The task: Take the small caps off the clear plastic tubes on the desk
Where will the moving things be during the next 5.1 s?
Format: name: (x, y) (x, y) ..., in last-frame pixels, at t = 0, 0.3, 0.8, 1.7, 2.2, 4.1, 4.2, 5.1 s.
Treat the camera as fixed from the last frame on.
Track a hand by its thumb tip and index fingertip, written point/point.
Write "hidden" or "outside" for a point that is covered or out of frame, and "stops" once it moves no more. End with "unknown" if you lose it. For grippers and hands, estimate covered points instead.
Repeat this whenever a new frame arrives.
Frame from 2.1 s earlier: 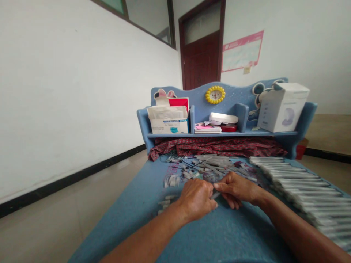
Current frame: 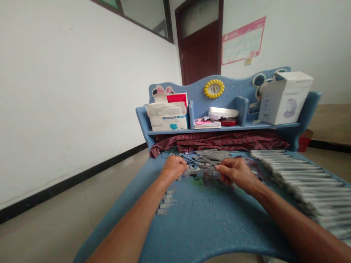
clear plastic pen tube: (204, 169) (206, 167) (202, 164) (202, 167) (204, 160) hidden hidden hidden
small clear pen cap: (186, 167) (185, 166) (185, 161) (187, 162) (192, 155) hidden hidden hidden
left hand: (188, 167)/(187, 169) (188, 164)/(185, 165) (187, 158)/(184, 160) (190, 159)/(186, 162) (193, 155)/(190, 158) (179, 166)/(177, 170) (180, 168)/(179, 170) (179, 170)/(178, 172)
right hand: (215, 167)/(222, 176) (217, 164)/(221, 172) (215, 169)/(218, 174) (214, 172)/(215, 178) (213, 167)/(213, 169) unknown

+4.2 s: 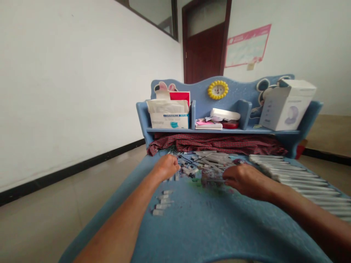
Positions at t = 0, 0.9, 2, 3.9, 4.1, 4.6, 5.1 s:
thin dark pen refill: hidden (197, 159) (227, 166) (236, 166) (237, 166) (239, 165) (245, 163)
left hand: (178, 168)/(176, 170) (177, 170)/(175, 172) (188, 168)/(186, 172) (210, 160)/(210, 163) (209, 161)/(209, 162) (205, 158)/(206, 159) (206, 161)/(207, 162)
right hand: (227, 182)/(229, 186) (206, 159)/(204, 159) (243, 171)/(241, 173) (254, 171)/(248, 172) (255, 171)/(249, 172) (257, 171)/(250, 171) (260, 167)/(253, 167)

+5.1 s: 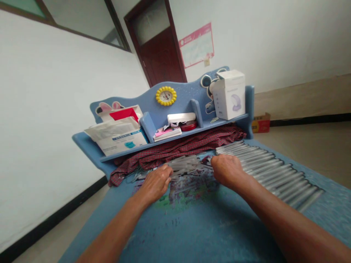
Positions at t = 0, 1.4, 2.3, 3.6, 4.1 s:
clear plastic pen tube: hidden (179, 174) (170, 182) (171, 188) (164, 183)
thin dark pen refill: (206, 167) hidden (195, 174) (190, 175) (191, 185)
left hand: (169, 179)/(171, 178) (171, 183)/(175, 181) (168, 190)/(173, 188) (173, 189)/(173, 186) (167, 182)/(164, 181)

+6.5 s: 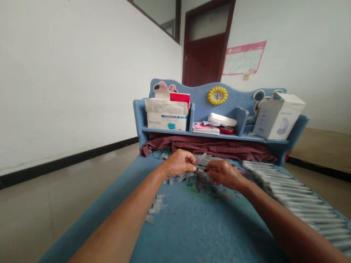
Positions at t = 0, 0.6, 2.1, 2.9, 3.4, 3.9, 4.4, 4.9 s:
clear plastic pen tube: (195, 164) (200, 177) (200, 179) (202, 179) (201, 178) (202, 176) (203, 178) (201, 180)
thin dark pen refill: (203, 167) (215, 171) hidden hidden hidden hidden hidden hidden
left hand: (196, 170)/(196, 168) (200, 181)/(203, 180) (200, 183)/(203, 183) (201, 185)/(202, 184) (200, 183)/(201, 185) (201, 181)/(199, 183) stops
right hand: (208, 174)/(206, 176) (222, 175)/(219, 175) (221, 175)/(221, 173) (219, 175)/(219, 176) (219, 173)/(220, 175) (215, 170)/(219, 180) stops

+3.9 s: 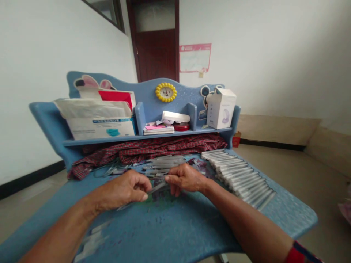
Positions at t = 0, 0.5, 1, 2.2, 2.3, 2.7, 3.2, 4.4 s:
clear plastic pen tube: (149, 191) (151, 193) (149, 196) (153, 193) (155, 192) (154, 184) (155, 181) (163, 178)
left hand: (148, 198)/(148, 200) (149, 198)/(148, 200) (150, 200)/(150, 201) (149, 202)/(149, 201) (148, 199)/(150, 199) (150, 189)/(152, 188) (153, 187)/(154, 186) (160, 183)/(159, 180)
right hand: (164, 179)/(172, 187) (162, 179)/(169, 184) (163, 181)/(170, 186) (163, 182)/(175, 193) (165, 180)/(175, 192) (168, 170)/(172, 186) (167, 171)/(168, 178) (169, 172)/(172, 177)

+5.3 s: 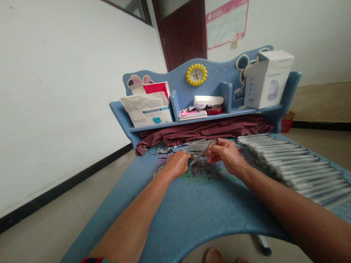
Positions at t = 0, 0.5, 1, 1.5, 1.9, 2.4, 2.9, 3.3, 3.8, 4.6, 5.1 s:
clear plastic pen tube: (202, 153) (201, 149) (199, 147) (196, 153) (195, 154) (194, 153) (204, 150) (255, 130) (250, 133) hidden hidden
left hand: (187, 162)/(191, 162) (184, 152)/(184, 149) (183, 150)/(181, 149) (181, 148)/(178, 147) (180, 149)/(177, 148) (181, 146)/(178, 146) (192, 150)/(189, 157) (193, 156)/(188, 161) (193, 159)/(189, 163) (177, 158)/(175, 162) (161, 169)/(162, 170)
right hand: (210, 148)/(210, 148) (208, 147)/(212, 144) (208, 146)/(212, 143) (204, 154)/(207, 155) (204, 154)/(206, 156) (205, 152)/(204, 154) (216, 151)/(213, 151) (258, 130)/(256, 132) (256, 134)/(253, 135) unknown

